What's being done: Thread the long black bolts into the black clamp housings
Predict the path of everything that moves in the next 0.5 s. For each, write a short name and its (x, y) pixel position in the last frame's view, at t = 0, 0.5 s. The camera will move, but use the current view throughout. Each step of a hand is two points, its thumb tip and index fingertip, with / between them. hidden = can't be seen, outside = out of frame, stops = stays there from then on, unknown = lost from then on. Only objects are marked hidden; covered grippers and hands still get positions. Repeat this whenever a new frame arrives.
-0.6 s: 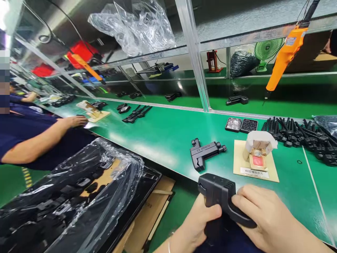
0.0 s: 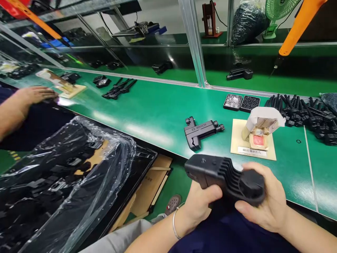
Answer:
black clamp housing: (222, 180) (206, 169)
left hand: (215, 189)/(224, 173) (184, 166)/(209, 157)
right hand: (239, 201)/(244, 172) (209, 201)/(217, 169)

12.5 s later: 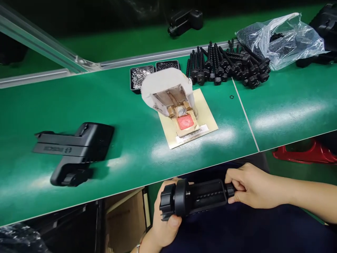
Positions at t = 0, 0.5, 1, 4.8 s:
black clamp housing: (194, 197) (197, 197) (197, 198) (172, 106)
right hand: (231, 202)/(234, 191) (231, 212)/(235, 194) (229, 204)/(239, 196) (167, 117)/(158, 87)

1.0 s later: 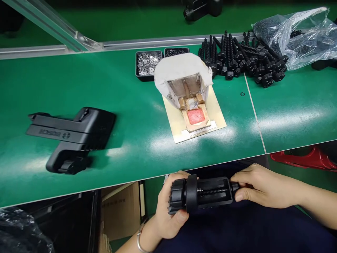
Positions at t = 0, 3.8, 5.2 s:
black clamp housing: (201, 195) (193, 95) hidden
left hand: (188, 216)/(193, 183) (211, 114)/outside unknown
right hand: (233, 203)/(244, 195) (183, 107)/(176, 72) unknown

